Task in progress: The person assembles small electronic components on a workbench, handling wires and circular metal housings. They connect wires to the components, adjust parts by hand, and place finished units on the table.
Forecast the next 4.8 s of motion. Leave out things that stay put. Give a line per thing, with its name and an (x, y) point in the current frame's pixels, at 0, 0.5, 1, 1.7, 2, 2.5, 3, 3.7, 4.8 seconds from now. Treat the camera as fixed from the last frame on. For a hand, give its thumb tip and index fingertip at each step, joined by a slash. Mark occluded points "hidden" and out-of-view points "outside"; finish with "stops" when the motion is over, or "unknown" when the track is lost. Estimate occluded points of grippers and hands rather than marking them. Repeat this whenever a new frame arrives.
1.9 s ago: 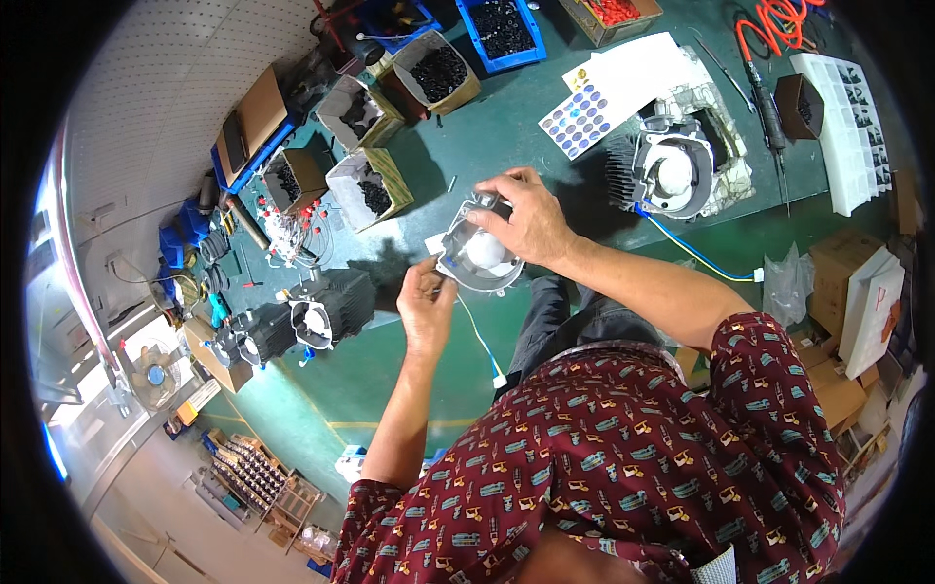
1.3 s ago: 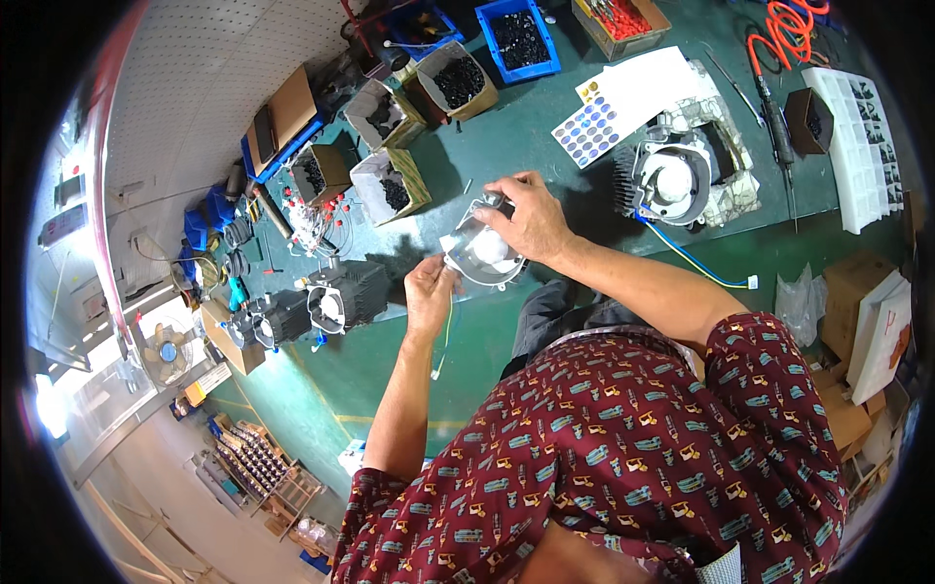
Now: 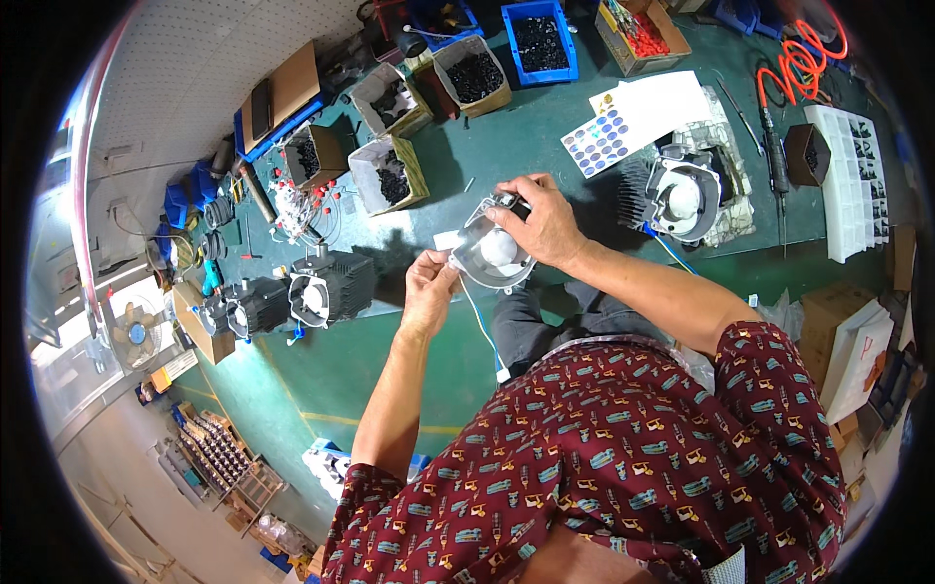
blue sensor with wire lead and white connector: (481, 324) (472, 323) (468, 321) (454, 330) (440, 335) (469, 320) (491, 318) (489, 319) (482, 323)
left hand: (455, 264)/(450, 260) (458, 264)/(453, 258) (457, 264)/(453, 255) (453, 269)/(443, 256) (448, 268)/(448, 263) (445, 267)/(450, 274) (455, 279)/(457, 288) stops

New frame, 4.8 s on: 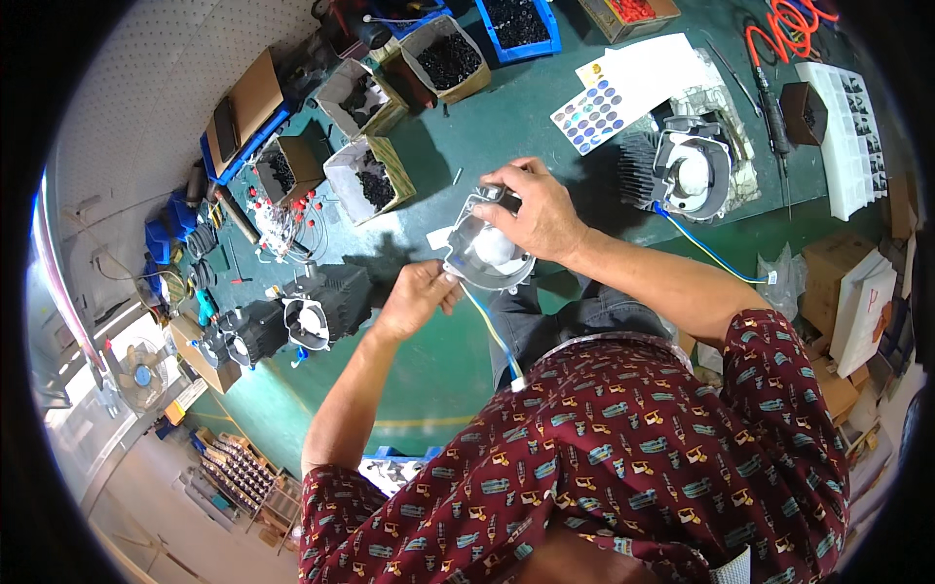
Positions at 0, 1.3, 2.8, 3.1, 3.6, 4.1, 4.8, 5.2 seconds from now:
finned round metal housing: (489, 244) (496, 247) (498, 247) (499, 245) (493, 245) (490, 242) (516, 232) (516, 232)
blue sensor with wire lead and white connector: (489, 324) (400, 289) (482, 317) (400, 285) (503, 313) stops
blue sensor with wire lead and white connector: (299, 356) (299, 356) (299, 356) (299, 356) (299, 356) (299, 356) (319, 347) (329, 342)
left hand: (455, 276)/(457, 287) (446, 276)/(454, 288) (453, 271)/(456, 286) (442, 275)/(451, 290) (457, 276)/(464, 284) (457, 282)/(447, 261) (321, 347)/(305, 331) (335, 347)/(327, 341)
right hand: (481, 212)/(491, 181) (487, 221)/(495, 188) (495, 218)/(502, 190) (488, 219)/(498, 188) (478, 214)/(487, 186) (472, 216)/(471, 184) (388, 231)/(378, 211) (329, 368)/(335, 365)

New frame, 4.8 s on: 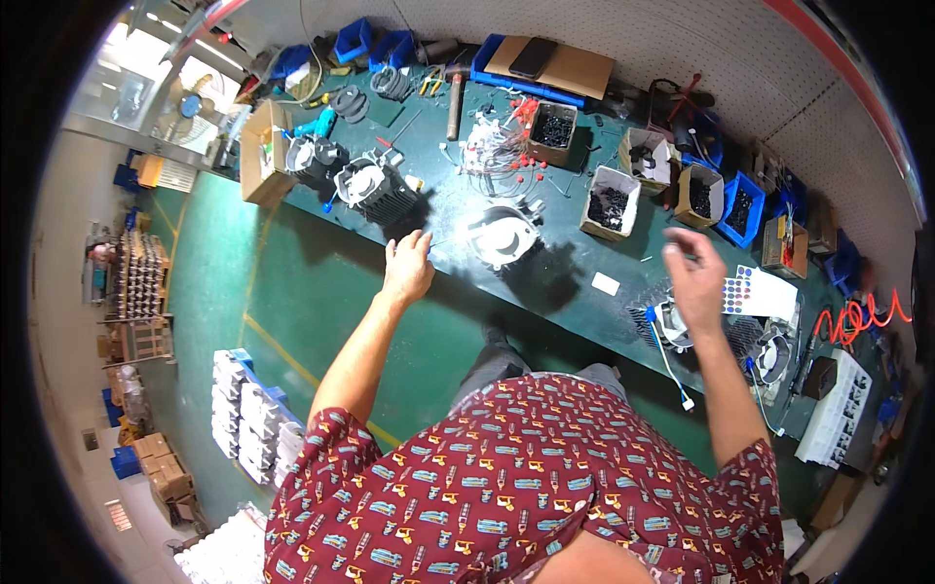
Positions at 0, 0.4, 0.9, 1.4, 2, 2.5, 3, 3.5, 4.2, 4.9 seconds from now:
blue sensor with wire lead and white connector: (432, 258) (439, 263) (425, 256) (438, 260) (442, 280) (446, 289) (455, 287) (450, 299) (440, 307) (456, 305)
left hand: (422, 260)/(425, 234) (438, 272)/(431, 261) (438, 259)/(431, 255) (454, 247)/(453, 243) (475, 235)/(481, 234) (459, 249)/(460, 243) (457, 262)/(454, 255) (451, 262)/(452, 258) (451, 252)/(458, 251) (456, 254)/(458, 252)
right hand: (668, 249)/(668, 234) (427, 281)/(428, 284) (414, 278)/(410, 283) (426, 280)/(437, 294) (510, 223)/(524, 208) (505, 213)/(522, 200) (502, 213)/(517, 201) stops

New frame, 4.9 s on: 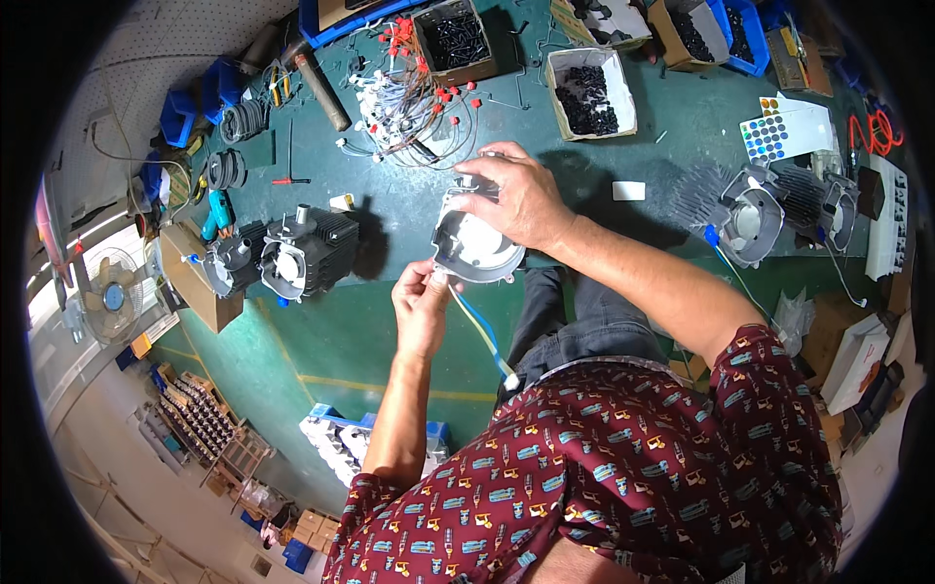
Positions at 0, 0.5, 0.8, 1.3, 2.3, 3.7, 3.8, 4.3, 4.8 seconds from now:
finned round metal housing: (478, 235) (480, 227) (486, 227) (494, 240) (496, 229) (476, 223) (462, 232) (443, 256) (470, 264)
blue sensor with wire lead and white connector: (479, 324) (470, 311) (471, 290) (471, 290) (471, 290) (463, 306) (453, 310) (445, 327) (458, 332)
left hand: (442, 272)/(442, 263) (442, 271)/(441, 255) (371, 85)/(338, 64) outside (433, 134)/(425, 118) (434, 260)/(434, 243) (427, 264)/(427, 248) (419, 282)/(422, 269) (433, 292)/(438, 277)
right hand: (455, 205)/(463, 171) (463, 201)/(470, 166) (467, 200)/(475, 166) (484, 223)/(487, 185) (481, 199)/(492, 168) (460, 193)/(471, 163) (446, 204)/(450, 171) (418, 230)/(419, 198) (458, 239)/(450, 206)

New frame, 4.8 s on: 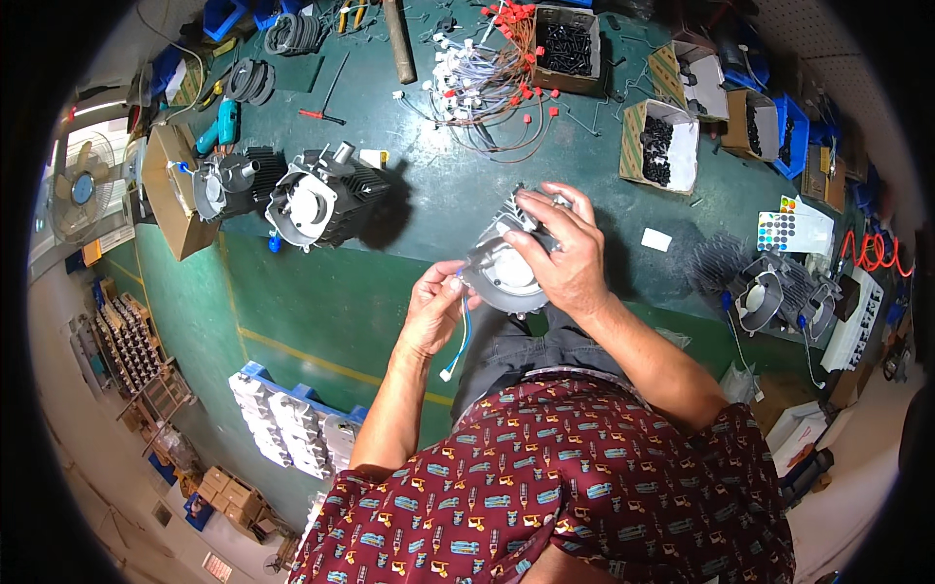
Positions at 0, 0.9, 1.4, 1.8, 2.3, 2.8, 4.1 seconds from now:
finned round metal housing: (511, 263) (599, 248) (603, 246) (591, 248) (542, 243) stops
blue sensor with wire lead and white connector: (465, 327) (553, 347) (563, 340) (576, 339) (495, 323) (487, 329) (478, 343)
left hand: (457, 279)/(464, 265) (585, 315)/(583, 295) (590, 319)/(591, 300) (589, 311)/(579, 289) (498, 261)/(491, 254) (480, 267)/(479, 253) (474, 274)/(475, 263)
right hand: (516, 235)/(524, 201) (668, 229)/(659, 207) (672, 226)/(658, 205) (656, 221)/(653, 201) (548, 195)/(569, 159) (535, 194)/(560, 156) (528, 205)/(538, 185)

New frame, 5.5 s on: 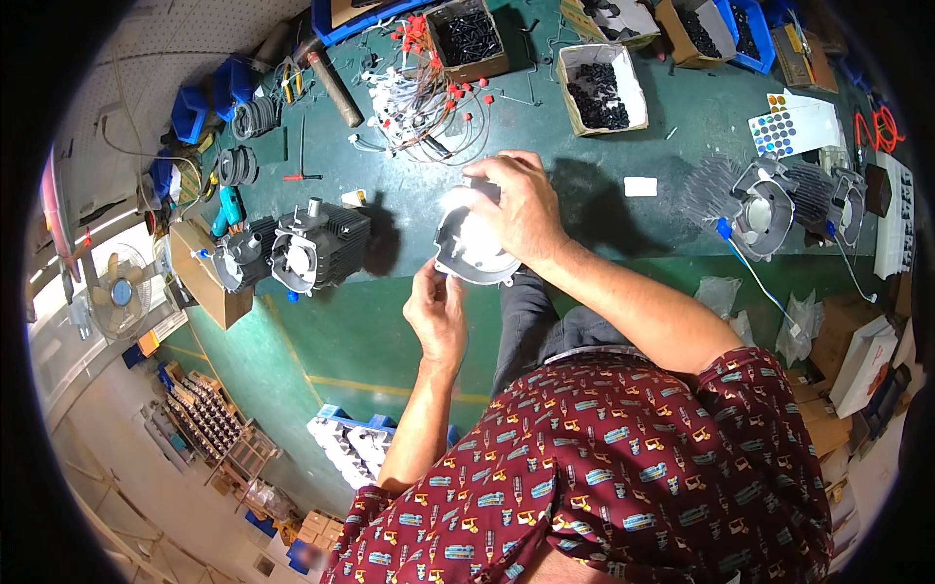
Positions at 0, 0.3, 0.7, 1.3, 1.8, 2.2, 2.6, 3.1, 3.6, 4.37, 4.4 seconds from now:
finned round metal housing: (478, 237) (481, 245) (482, 237) (461, 231) (449, 234) (453, 242) (454, 252) (463, 251) (466, 251) (474, 243) (473, 242)
blue sensor with wire lead and white connector: (449, 289) (464, 352) (462, 347) (432, 274) (428, 280) (436, 294) (455, 343) (461, 337) (465, 337) (515, 298) (519, 294)
left hand: (452, 275)/(441, 259) (454, 271)/(453, 265) (451, 265)/(450, 257) (443, 268)/(430, 256) (439, 264)/(429, 250) (439, 276)/(437, 263) (438, 280)/(438, 274) (439, 278)/(441, 268) (441, 273)/(442, 269) (454, 277)/(456, 286) (456, 278)/(455, 285)
right hand: (460, 196)/(473, 177) (463, 201)/(477, 179) (464, 196)/(477, 177) (444, 185)/(453, 160) (435, 190)/(442, 170) (439, 204)/(443, 180) (440, 221)/(442, 199) (449, 215)/(452, 191) (452, 216)/(456, 191) (464, 204)/(472, 179) (465, 204)/(473, 178)

